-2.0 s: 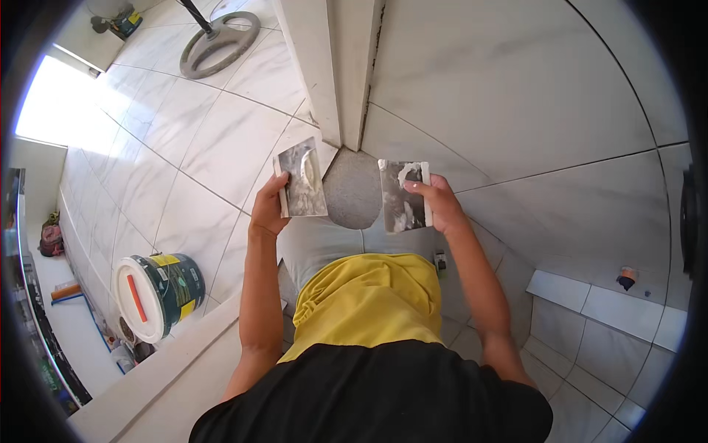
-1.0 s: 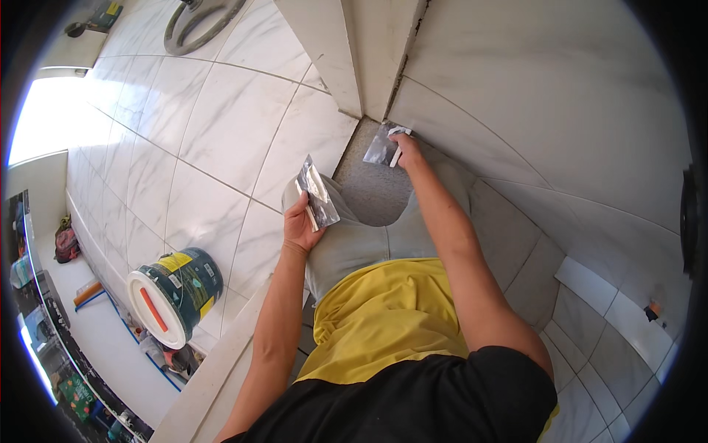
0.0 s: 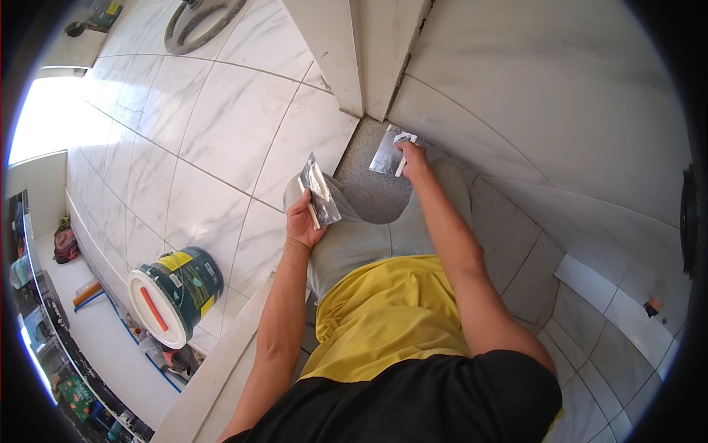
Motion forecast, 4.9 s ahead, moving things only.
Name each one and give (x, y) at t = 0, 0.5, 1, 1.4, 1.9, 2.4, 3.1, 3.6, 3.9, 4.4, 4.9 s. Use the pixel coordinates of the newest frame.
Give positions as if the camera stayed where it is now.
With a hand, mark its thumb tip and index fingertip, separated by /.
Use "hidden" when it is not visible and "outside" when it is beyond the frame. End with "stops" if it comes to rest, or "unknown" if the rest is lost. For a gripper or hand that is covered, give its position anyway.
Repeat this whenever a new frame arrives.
metal putty scraper with white grip: (392, 152) (387, 145) (389, 145) (390, 145) (387, 139) (391, 139) (391, 143) (390, 143) (395, 145) (389, 140) (391, 134)
right hand: (395, 143)/(397, 141) (390, 136)/(392, 133) (392, 135)/(394, 132) (392, 136)/(394, 134) (389, 128)/(392, 127) (393, 127)/(396, 124) (394, 133)/(393, 131) (392, 133)/(393, 129) (396, 134)/(396, 130) (391, 129)/(393, 125) (393, 123)/(394, 117)

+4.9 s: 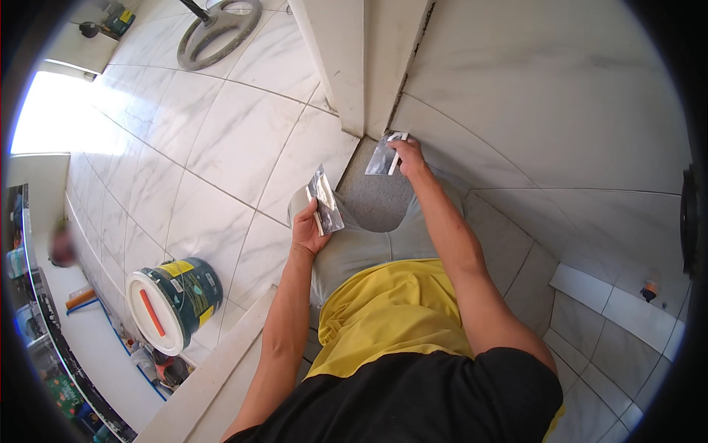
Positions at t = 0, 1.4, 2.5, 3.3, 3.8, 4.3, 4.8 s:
metal putty scraper with white grip: (323, 202) (374, 218) (319, 195) stops
metal putty scraper with white grip: (386, 154) (417, 214) (386, 166) (385, 154) (392, 153) (389, 165) (385, 163)
left hand: (312, 199)/(323, 193) (364, 198)/(371, 194) (309, 192)/(318, 187) stops
right hand: (388, 143)/(389, 138) (452, 216)/(430, 206) (389, 155)/(390, 152) (389, 143)/(391, 139) (396, 142)/(398, 138) (394, 155)/(394, 152) (390, 151)/(389, 149)

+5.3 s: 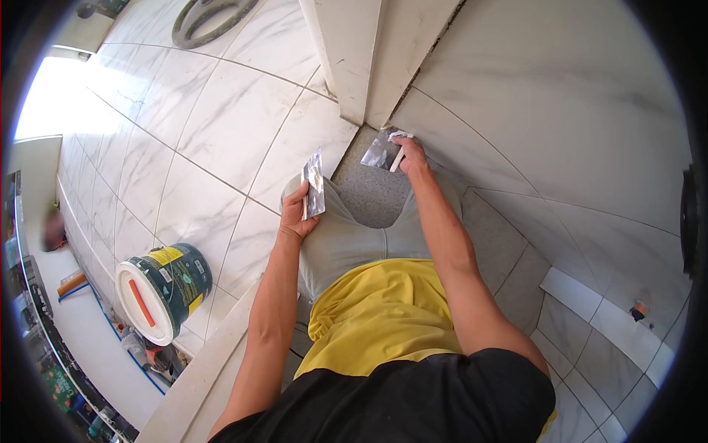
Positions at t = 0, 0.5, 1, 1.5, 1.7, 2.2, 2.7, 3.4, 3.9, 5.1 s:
metal putty scraper with white grip: (313, 186) (314, 183) (318, 182) (314, 186) (312, 187) (312, 187) (312, 187) (321, 183) (362, 186) (313, 182)
metal putty scraper with white grip: (385, 150) (385, 142) (393, 136) (392, 155) (387, 154) (382, 152) (385, 148) (393, 140) (407, 182) (376, 153)
left hand: (303, 181)/(313, 179) (304, 179)/(314, 178) (308, 177)/(318, 175) (305, 180)/(314, 178) (304, 181)/(313, 180) (304, 182)/(313, 181) (302, 183)/(312, 179) (310, 179)/(322, 175) (349, 175)/(358, 174) (303, 178)/(313, 174)
right hand: (393, 136)/(393, 134) (394, 130)/(395, 126) (396, 119)/(397, 115) (400, 143)/(399, 140) (394, 144)/(393, 141) (390, 140)/(391, 137) (391, 134)/(393, 131) (403, 125)/(404, 119) (410, 202)/(392, 187) (384, 143)/(384, 140)

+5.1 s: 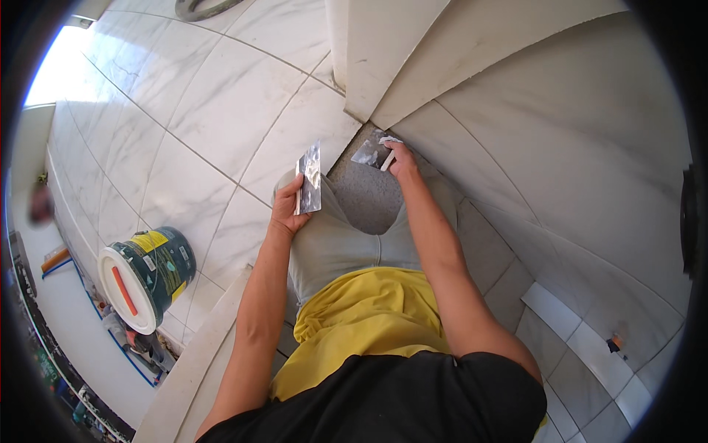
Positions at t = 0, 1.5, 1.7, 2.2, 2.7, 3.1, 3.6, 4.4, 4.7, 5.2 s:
metal putty scraper with white grip: (309, 179) (296, 171) (313, 178) (306, 177) (306, 176) (307, 176) (308, 175) (325, 201) (365, 230) (364, 246)
metal putty scraper with white grip: (375, 151) (386, 176) (387, 164) (380, 152) (381, 152) (382, 150) (387, 146) (415, 165) (416, 240) (436, 310)
left hand: (299, 174)/(309, 171) (289, 171)/(296, 168) (302, 176)/(311, 172) (299, 172)/(308, 171) (298, 174)/(307, 172) (299, 172)/(309, 171) (299, 171)/(308, 169) (313, 196)/(323, 193) (348, 225)/(358, 221) (341, 253)/(354, 226)
right hand: (385, 142)/(384, 138) (386, 173)/(382, 166) (395, 152)/(396, 150) (389, 141)/(391, 138) (388, 141)/(390, 137) (391, 139)/(393, 135) (397, 135)/(399, 130) (427, 156)/(425, 146) (428, 247)/(415, 239) (450, 295)/(442, 285)

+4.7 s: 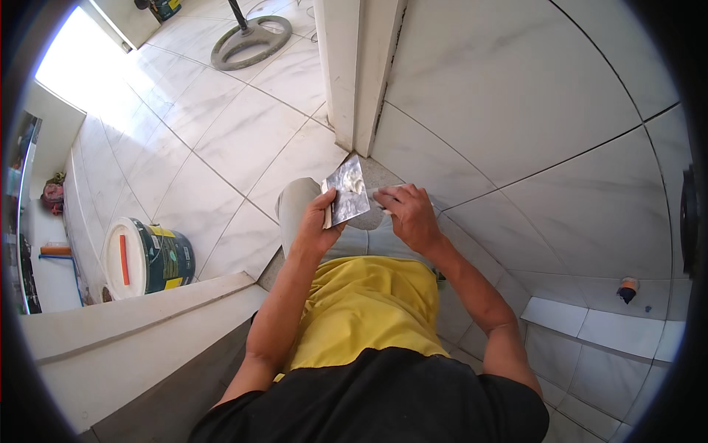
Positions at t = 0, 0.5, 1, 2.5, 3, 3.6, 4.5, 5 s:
metal putty scraper with white grip: (345, 193) (337, 165) (348, 175) (306, 177) stops
metal putty scraper with white grip: (385, 196) (402, 234) (408, 221) (374, 171) (374, 162) (375, 155) (374, 141) (387, 174)
left hand: (332, 187)/(340, 185) (321, 165)/(331, 153) (337, 174)/(349, 168) (296, 176)/(304, 170) stops
right hand: (396, 205)/(383, 194) (410, 212)/(403, 209) (414, 193)/(405, 192) (382, 162)/(383, 160) (381, 152)/(384, 150) (382, 143)/(386, 142) (380, 127)/(380, 129) (397, 164)/(398, 161)

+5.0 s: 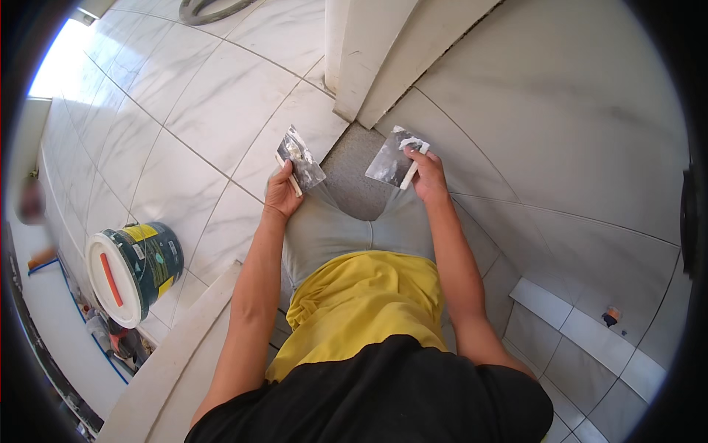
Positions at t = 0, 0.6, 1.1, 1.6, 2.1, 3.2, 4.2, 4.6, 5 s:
metal putty scraper with white grip: (396, 158) (375, 144) (376, 142) (380, 136) (386, 130) (379, 135) (395, 149) (381, 140) (383, 144)
right hand: (409, 148)/(409, 143) (383, 135)/(384, 134) (388, 133)/(390, 129) (393, 129)/(394, 126) (401, 123)/(403, 120) (390, 126)/(392, 122) (405, 137)/(405, 135) (390, 129)/(389, 127) (392, 135)/(392, 133)

